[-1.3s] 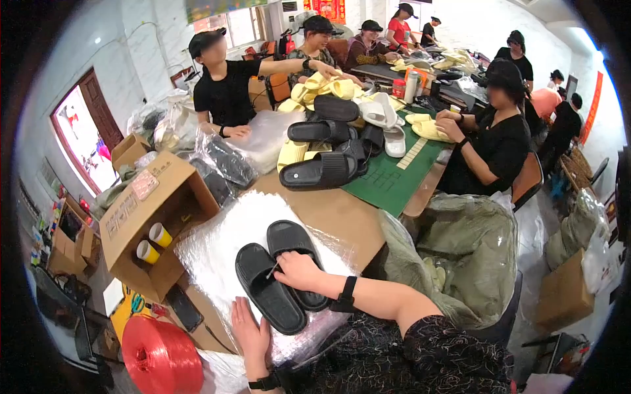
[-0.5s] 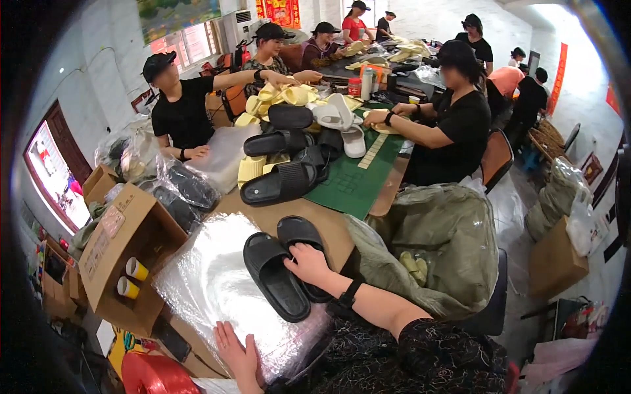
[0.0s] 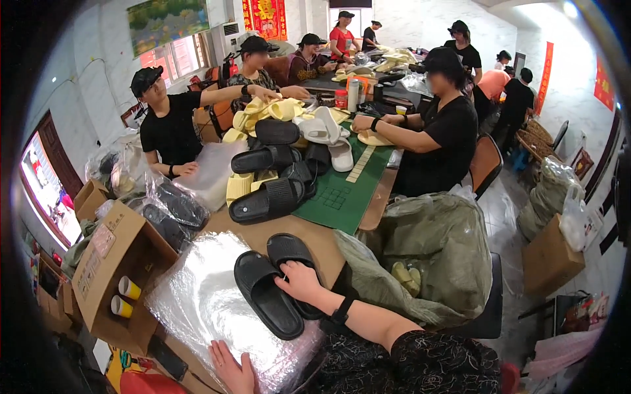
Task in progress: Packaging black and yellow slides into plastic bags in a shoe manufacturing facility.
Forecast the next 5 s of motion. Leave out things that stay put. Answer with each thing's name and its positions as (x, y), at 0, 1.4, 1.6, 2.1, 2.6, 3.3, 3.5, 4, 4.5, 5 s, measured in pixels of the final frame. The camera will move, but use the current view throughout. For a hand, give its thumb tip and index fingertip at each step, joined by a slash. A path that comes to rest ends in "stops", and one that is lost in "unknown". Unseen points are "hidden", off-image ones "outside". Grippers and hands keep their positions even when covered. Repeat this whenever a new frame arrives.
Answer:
pair of black slides: (281, 284) (282, 284) (283, 284) (287, 284) (286, 283) (275, 271) (270, 264) (270, 267) (274, 273) (274, 276)
left hand: (246, 356)/(220, 342) (249, 356)/(222, 344) (251, 358)/(223, 345) (254, 360)/(226, 347) (253, 355)/(226, 343) (239, 340)/(216, 330) (237, 335)/(217, 325) (239, 337)/(218, 327) (237, 341)/(215, 332) (238, 344)/(216, 334)
right hand: (276, 279)/(282, 267) (279, 278)/(284, 266) (281, 280)/(287, 269) (289, 282)/(294, 273) (285, 276)/(292, 269) (261, 276)/(271, 256) (262, 273)/(269, 256) (265, 272)/(273, 258) (269, 273)/(275, 260) (270, 276)/(276, 262)

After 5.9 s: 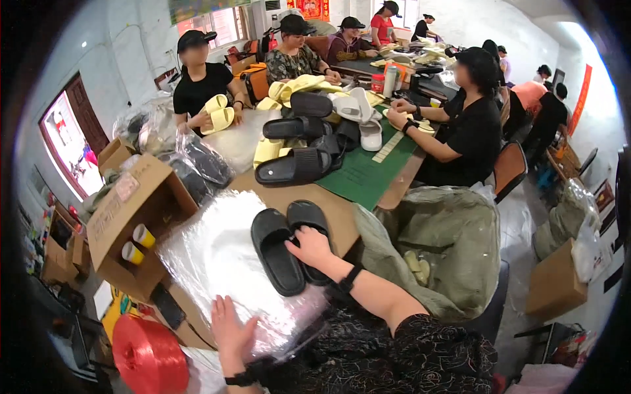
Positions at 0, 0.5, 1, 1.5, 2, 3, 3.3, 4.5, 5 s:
pair of black slides: (294, 246) (322, 233) (367, 228) (327, 272) (315, 315) (254, 254) (247, 253) stops
clear plastic bag: (237, 271) (237, 271) (237, 271) (238, 272) (245, 266) (240, 267) (240, 267) (249, 264) (244, 262)
left hand: (254, 320)/(224, 299) (258, 322)/(229, 299) (272, 305)/(257, 284) (246, 284)/(246, 281) (244, 260)/(242, 261) (283, 294)/(283, 286) (263, 304)/(256, 291) (236, 319)/(237, 322) (234, 311)/(237, 320)
right hand: (287, 243)/(298, 238) (330, 236)/(336, 236) (372, 233)/(368, 225) (341, 281)/(335, 264) (338, 310)/(333, 299) (257, 264)/(264, 256) (254, 275)/(250, 249) (319, 239)/(321, 244) (282, 292)/(269, 285)

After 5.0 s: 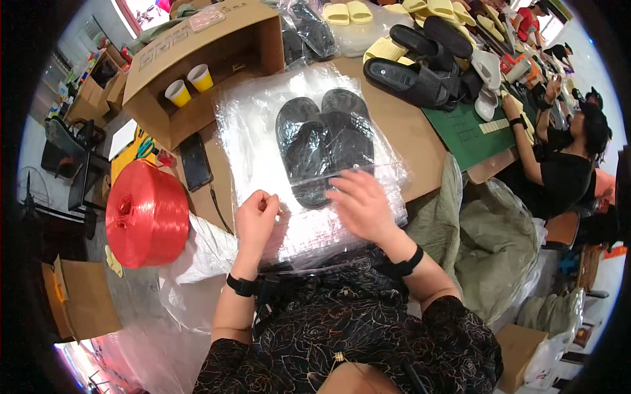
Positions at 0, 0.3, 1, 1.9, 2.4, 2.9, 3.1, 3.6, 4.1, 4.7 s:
pair of black slides: (325, 146) (325, 146) (325, 146) (353, 127) (465, 237) hidden hidden hidden hidden hidden
clear plastic bag: (315, 148) (318, 145) (315, 139) (352, 131) (470, 230) hidden hidden hidden hidden hidden
pair of black slides: (410, 71) (410, 71) (410, 71) (410, 71) (410, 71) (410, 71) (410, 71) (415, 79) (434, 71) (331, 141)
left hand: (275, 197)/(272, 207) (293, 201)/(290, 183) (308, 208)/(302, 176) (304, 207)/(276, 173) (294, 209)/(269, 173) (304, 210)/(278, 175) (305, 212)/(278, 178) (310, 211)/(283, 178) (310, 205)/(284, 173) (312, 209)/(296, 174)
right hand: (343, 202)/(336, 188) (328, 212)/(321, 187) (349, 169)/(358, 152) (371, 124)/(375, 126) (481, 228)/(475, 235) (470, 176)/(473, 174) (432, 116)/(443, 110) (415, 90)/(443, 95) (458, 67)/(477, 59) (402, 103)/(399, 62)

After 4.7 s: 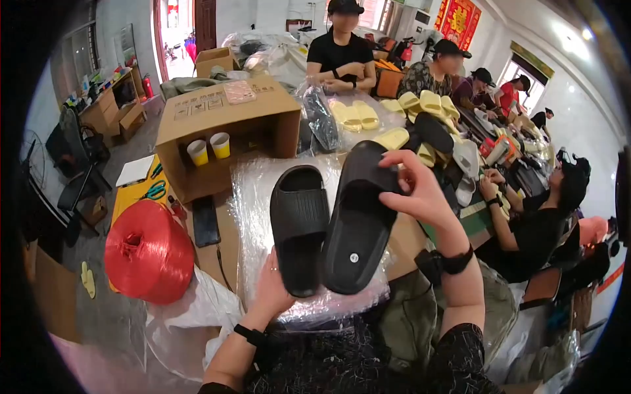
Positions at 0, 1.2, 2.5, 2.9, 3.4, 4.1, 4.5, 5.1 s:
pair of black slides: (332, 223) (322, 229) (369, 235) (346, 250) (389, 242) (391, 243) (398, 253) (428, 275)
left hand: (305, 279)/(294, 248) (294, 278)/(284, 250) (294, 280)/(278, 251) (299, 283)/(282, 249) (298, 291)/(280, 256) (309, 293)/(295, 255) (311, 286)/(300, 252) (323, 283)/(323, 256)
right hand: (390, 196)/(390, 164) (312, 242)/(332, 229) (364, 237)/(373, 243) (343, 250)/(352, 252) (387, 242)/(395, 245) (390, 239)/(399, 245) (403, 253)/(411, 263) (436, 277)/(434, 272)

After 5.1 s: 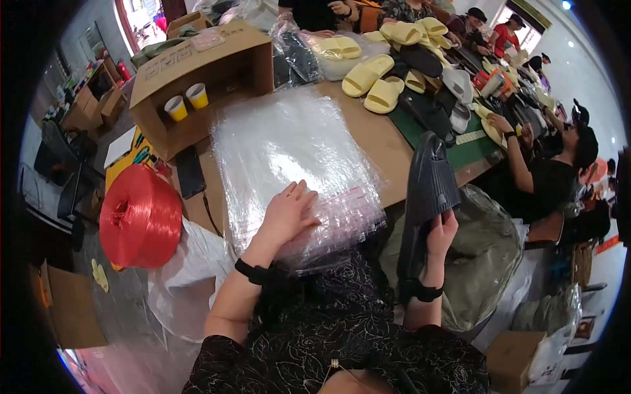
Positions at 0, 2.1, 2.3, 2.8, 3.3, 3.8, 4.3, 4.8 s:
pair of black slides: (428, 207) (416, 204) (416, 205) (413, 207) (359, 225) (354, 224) (309, 185) (294, 157)
left hand: (317, 222)/(314, 193) (319, 224)/(311, 203) (312, 210)/(306, 197) (305, 210)/(305, 203) (299, 198)/(302, 193) (324, 220)/(335, 208) (320, 237)/(333, 226) (253, 223)/(254, 207)
right hand: (437, 210)/(435, 205) (420, 219)/(423, 205) (420, 218)/(423, 205) (418, 221)/(422, 208) (376, 245)/(384, 238) (358, 231)/(369, 231) (312, 187)/(320, 184) (308, 215)/(307, 195)

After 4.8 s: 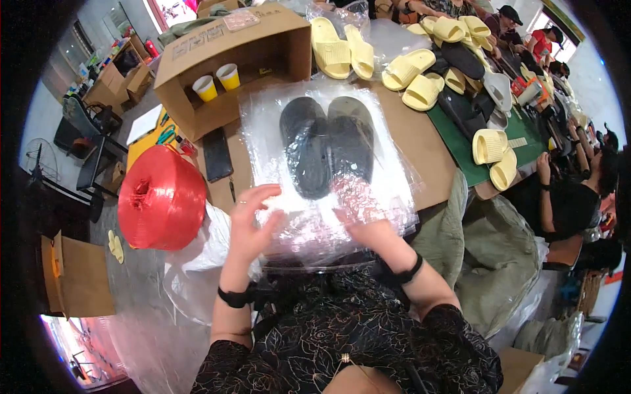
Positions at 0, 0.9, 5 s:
clear plastic bag: (325, 163) (326, 158) (370, 237)
left hand: (279, 213)/(281, 196) (264, 202)/(267, 205) (278, 340)/(253, 321)
right hand: (336, 208)/(336, 187) (396, 191)/(390, 191) (391, 275)/(407, 270)

